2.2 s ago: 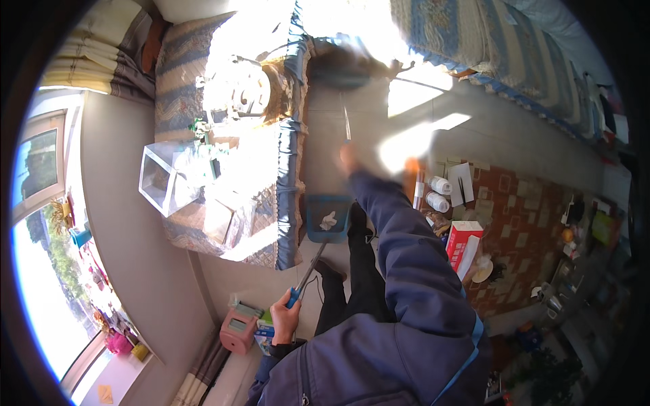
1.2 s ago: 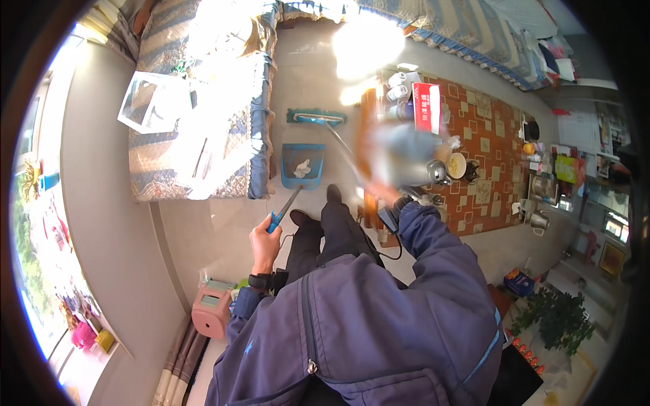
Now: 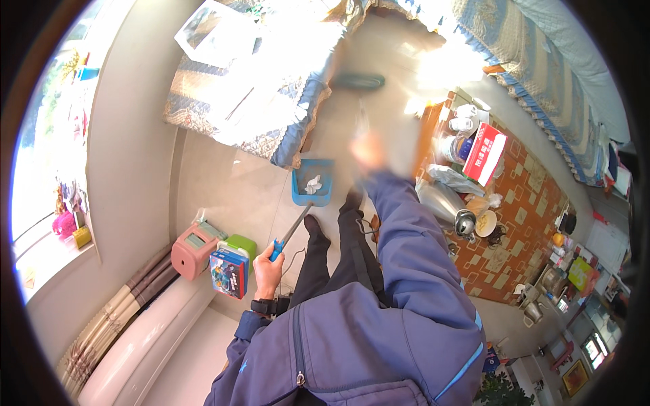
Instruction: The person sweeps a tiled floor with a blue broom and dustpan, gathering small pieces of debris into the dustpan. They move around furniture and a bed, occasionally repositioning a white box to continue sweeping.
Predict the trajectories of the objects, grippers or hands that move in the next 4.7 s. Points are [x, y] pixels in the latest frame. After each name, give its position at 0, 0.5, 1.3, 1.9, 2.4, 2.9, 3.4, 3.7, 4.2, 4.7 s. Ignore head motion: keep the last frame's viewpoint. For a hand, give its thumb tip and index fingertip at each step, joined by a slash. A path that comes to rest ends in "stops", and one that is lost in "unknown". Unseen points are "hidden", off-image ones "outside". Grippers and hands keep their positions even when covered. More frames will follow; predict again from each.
blue broom: [359, 81] [338, 151] [366, 178] [324, 209] [326, 226] [315, 311] [292, 286] [298, 277] [300, 278] [334, 306]
blue long-handled dustpan: [312, 183] [298, 216] [279, 254] [285, 280] [300, 322] [323, 350] [336, 361] [343, 363] [343, 362] [366, 365]
left hand: [281, 254]/[276, 242] [265, 261]/[264, 248] [251, 289]/[250, 278] [276, 321]/[273, 313] [307, 355]/[300, 349] [334, 370]/[327, 365] [359, 375]/[354, 373] [367, 365]/[360, 364] [369, 371]/[363, 370] [386, 375]/[380, 373]
right hand: [363, 144]/[364, 150] [374, 233]/[377, 237] [372, 232]/[370, 238] [379, 257]/[379, 262] [357, 261]/[358, 266] [358, 314]/[362, 316] [340, 280]/[342, 278] [333, 259]/[336, 261] [347, 266]/[351, 268] [396, 304]/[398, 304]

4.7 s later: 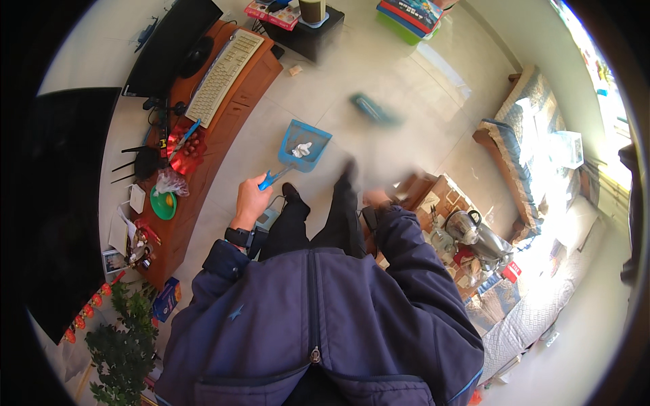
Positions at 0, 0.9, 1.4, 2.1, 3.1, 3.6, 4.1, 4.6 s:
blue broom: [374, 110] [308, 114] [250, 116] [328, 168] [329, 210] [323, 178] [320, 195] [314, 232]
blue long-handled dustpan: [303, 146] [258, 167] [253, 191] [275, 198] [275, 233] [280, 258] [287, 287] [257, 290]
left hand: [269, 187]/[266, 172] [235, 221]/[231, 207] [246, 250]/[237, 241] [252, 249]/[246, 237] [244, 262]/[242, 249] [250, 285]/[249, 271] [251, 307]/[248, 296] [233, 302]/[232, 292]
right hand: [361, 192]/[362, 194] [340, 191]/[343, 198] [325, 132]/[331, 134] [395, 228]/[396, 235] [339, 274]/[335, 281] [331, 242]/[333, 251] [334, 241]/[334, 240] [323, 281]/[325, 278]

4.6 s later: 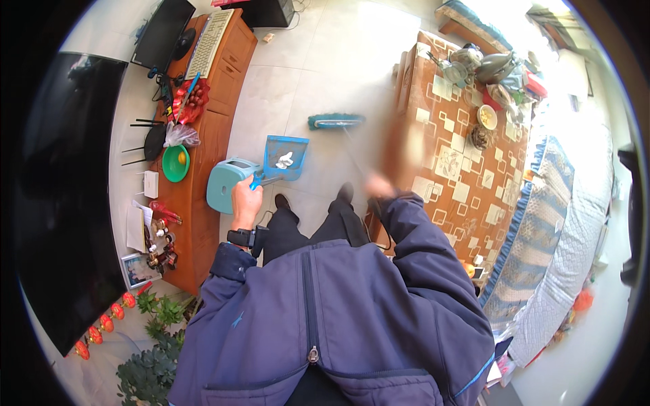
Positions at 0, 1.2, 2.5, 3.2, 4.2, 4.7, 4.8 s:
blue broom: [335, 121] [368, 93] [295, 184] [285, 270] [212, 262] [239, 223] [227, 217]
blue long-handled dustpan: [284, 158] [294, 154] [249, 262] [233, 304] [192, 291] [199, 265] [197, 258]
teal plastic stool: [233, 184] [233, 184] [233, 184] [233, 184] [236, 171] [255, 132] [252, 130]
left hand: [258, 186]/[255, 175] [250, 204]/[247, 192] [226, 289]/[224, 277] [215, 312]/[214, 305] [189, 307]/[186, 300] [189, 290]/[187, 281] [188, 286]/[185, 277]
right hand: [369, 177]/[371, 177] [371, 165]/[370, 168] [318, 240]/[322, 240] [319, 308]/[322, 315] [252, 277]/[252, 283] [264, 256]/[264, 259] [265, 257]/[267, 259]

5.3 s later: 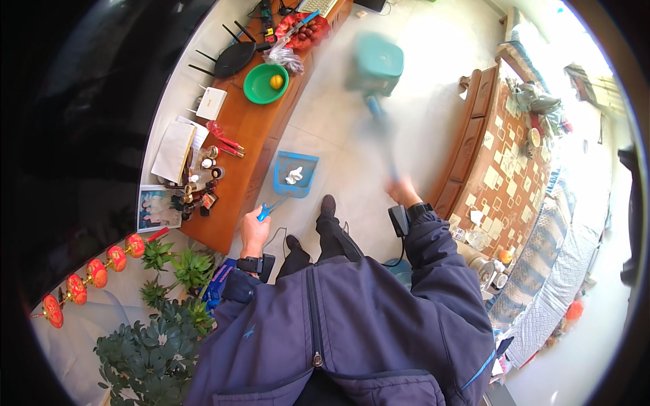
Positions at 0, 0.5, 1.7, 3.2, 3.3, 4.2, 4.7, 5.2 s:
blue broom: [377, 117] [334, 85] [293, 164] [379, 220] [382, 218] [411, 218] [346, 261] [367, 242]
blue long-handled dustpan: [295, 174] [297, 171] [272, 228] [346, 253] [346, 254] [354, 262] [322, 290] [305, 295]
left hand: [267, 217]/[263, 205] [267, 221]/[261, 209] [261, 255]/[256, 243] [310, 278]/[310, 266] [311, 278]/[311, 266] [313, 291]/[310, 278] [289, 304]/[290, 292] [277, 313]/[276, 303]
right hand: [390, 172]/[393, 174] [342, 142]/[344, 143] [330, 217]/[333, 216] [392, 286]/[391, 287] [393, 286]/[392, 287] [382, 272]/[377, 278] [348, 305]/[345, 312] [360, 283]/[361, 289]

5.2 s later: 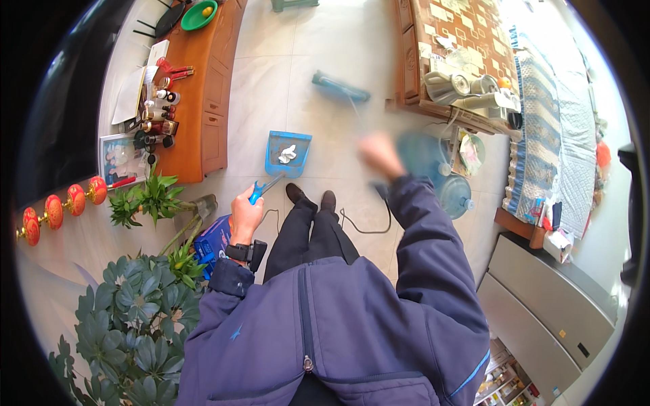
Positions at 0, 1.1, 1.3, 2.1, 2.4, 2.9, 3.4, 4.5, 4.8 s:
blue broom: [341, 87] [240, 98] [244, 81] [227, 190] [207, 192] [252, 185] [269, 133] [235, 188] [263, 193]
blue long-handled dustpan: [287, 153] [261, 201] [252, 199] [244, 225] [240, 234] [244, 242] [263, 231] [262, 265] [257, 267]
left hand: [259, 197]/[254, 184] [263, 249]/[254, 240] [260, 250]/[250, 241] [258, 263]/[249, 255] [256, 272]/[248, 265] [257, 276]/[250, 267] [262, 276]/[255, 266] [259, 294]/[252, 285] [259, 295]/[251, 285]
right hand: [360, 144]/[366, 153] [297, 145]/[304, 150] [275, 130]/[278, 134] [306, 205]/[314, 206] [272, 211]/[280, 211] [341, 190]/[347, 186] [336, 163]/[344, 171] [293, 213]/[302, 212] [328, 225]/[336, 223]

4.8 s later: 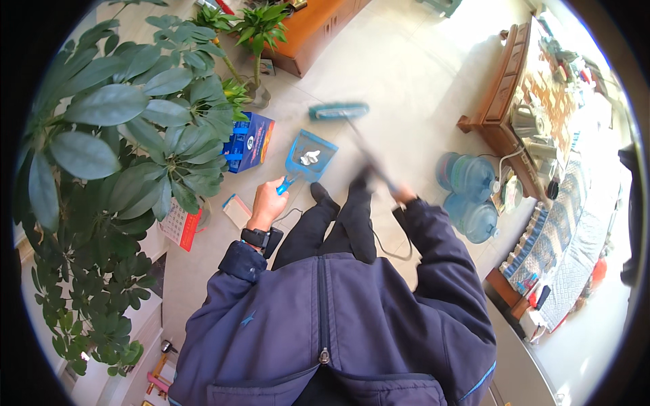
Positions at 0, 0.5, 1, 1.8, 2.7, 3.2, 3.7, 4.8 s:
blue broom: [339, 111] [343, 106] [366, 144] [474, 127] [388, 147] [323, 138] [313, 132] [329, 159]
blue long-handled dustpan: [310, 156] [310, 157] [321, 157] [418, 150] [360, 187] [301, 206] [301, 207] [306, 206]
left hand: [286, 193]/[283, 177] [279, 184]/[281, 168] [288, 183]/[291, 167] [371, 170]/[370, 155] [323, 230]/[323, 213] [283, 244]/[281, 230] [290, 250]/[284, 238] [301, 236]/[296, 225]
right hand: [384, 178]/[390, 182] [392, 169]/[400, 181] [397, 215]/[399, 222] [472, 182]/[469, 189] [372, 210]/[373, 212] [355, 206]/[356, 211] [368, 180]/[375, 180] [400, 204]/[406, 211]

